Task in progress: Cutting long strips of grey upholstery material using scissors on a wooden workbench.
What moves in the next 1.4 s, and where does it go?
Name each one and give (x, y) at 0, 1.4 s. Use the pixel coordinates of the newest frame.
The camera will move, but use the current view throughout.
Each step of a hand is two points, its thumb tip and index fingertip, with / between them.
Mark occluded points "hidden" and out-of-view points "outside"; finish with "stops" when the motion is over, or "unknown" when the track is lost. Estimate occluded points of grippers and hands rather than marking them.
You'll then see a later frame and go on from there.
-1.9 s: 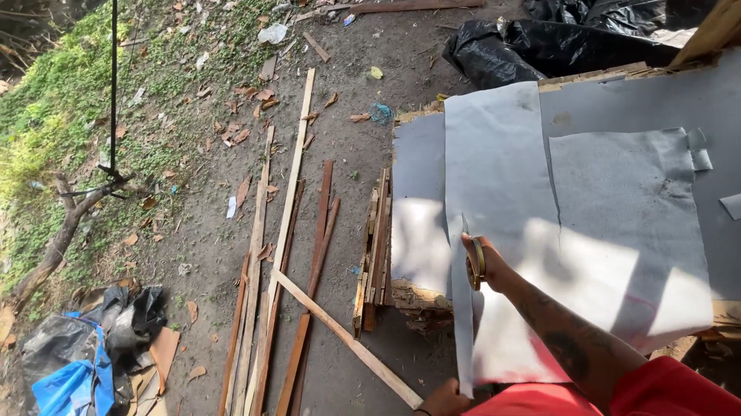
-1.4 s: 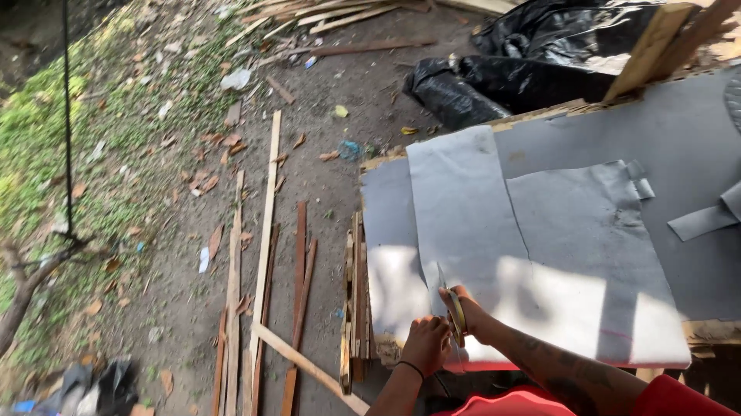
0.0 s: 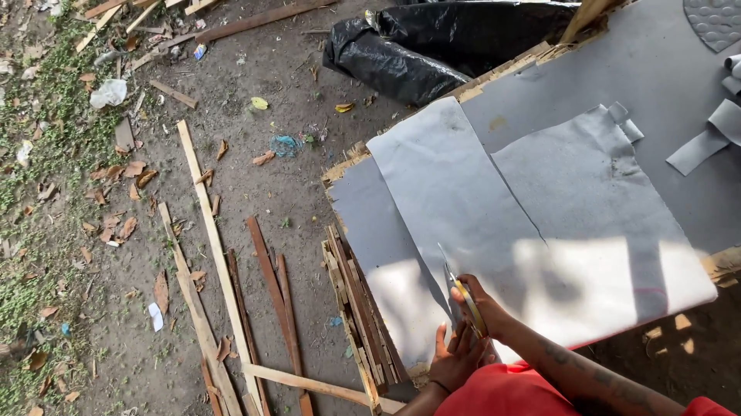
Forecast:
gold-handled scissors: (462, 295) (428, 232)
right hand: (451, 289)/(452, 284) (416, 223)/(422, 224)

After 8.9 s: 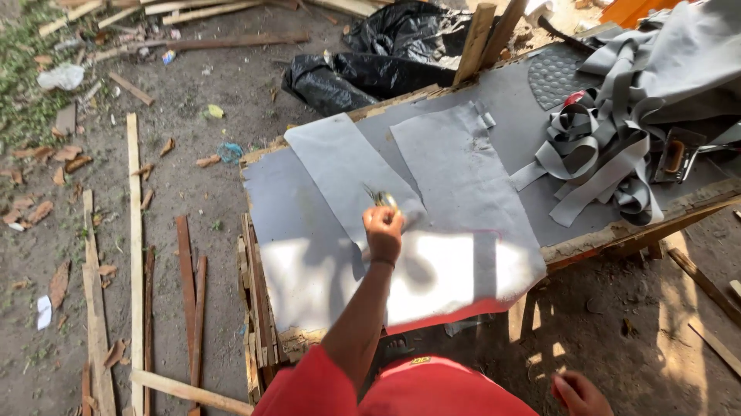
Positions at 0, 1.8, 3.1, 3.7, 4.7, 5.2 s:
gold-handled scissors: (382, 202) outside (436, 379) (440, 393) (424, 375) (411, 353)
grey upholstery sheet: (426, 222) (440, 214) (442, 218) (442, 219) (438, 235) (440, 245)
left hand: (396, 217)/(395, 222) (369, 224)/(370, 233) (407, 334)/(410, 333) (413, 340)/(414, 338) (414, 391)/(415, 388) (412, 415)/(419, 405)
right hand: (556, 373)/(551, 381) (587, 408)/outside (419, 368)/(416, 364) (425, 379)/(423, 386) (410, 347)/(409, 357) (396, 328)/(395, 337)

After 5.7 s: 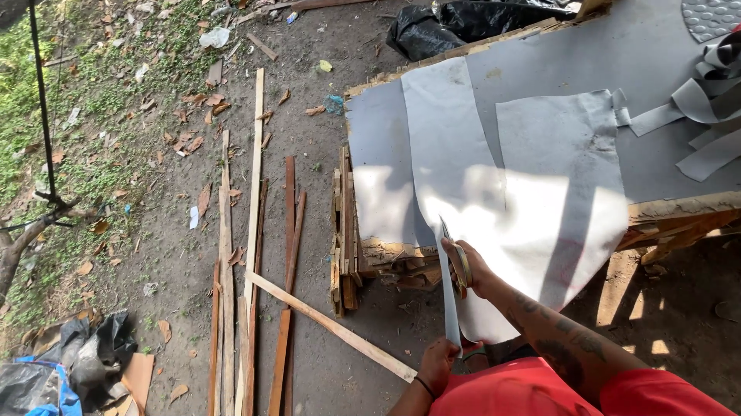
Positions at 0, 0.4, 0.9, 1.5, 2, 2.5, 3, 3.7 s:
gold-handled scissors: (456, 258) (451, 246) (447, 244) (452, 248) (436, 251) (425, 213) (425, 193) (422, 161)
grey upholstery sheet: (512, 196) (512, 206) (516, 190) (507, 178) (506, 188) (497, 180) (497, 181) (492, 172)
left hand: (452, 351)/(455, 356) (460, 361)/(460, 367) (437, 342)/(434, 342) (442, 215)/(438, 219) (432, 231)/(431, 236) (421, 239)/(409, 239) (418, 235)/(418, 234) (413, 227)/(435, 227)
right hand: (444, 239)/(447, 252) (437, 228)/(441, 243) (434, 226)/(435, 242) (441, 231)/(444, 246) (429, 230)/(430, 239) (419, 198)/(426, 213) (416, 174)/(421, 188) (415, 144)/(418, 161)

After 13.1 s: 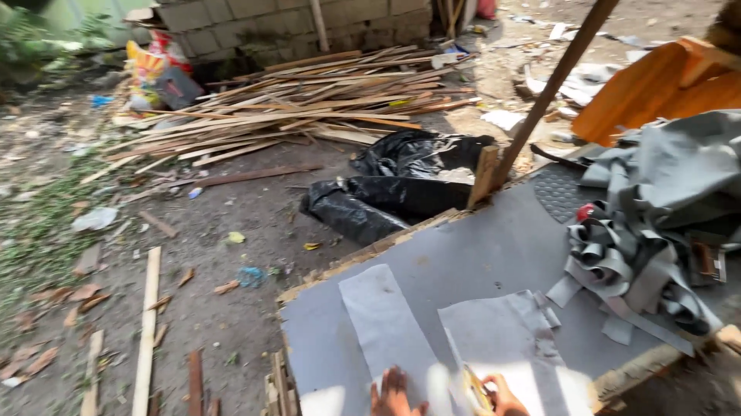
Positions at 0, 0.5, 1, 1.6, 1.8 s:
gold-handled scissors: (478, 391) (555, 410) outside outside outside
grey upholstery sheet: (452, 358) (451, 353) (456, 346) (452, 339) (453, 337)
left hand: (429, 399)/(402, 363) (406, 314)/(383, 297) (474, 358)/(444, 333) outside outside

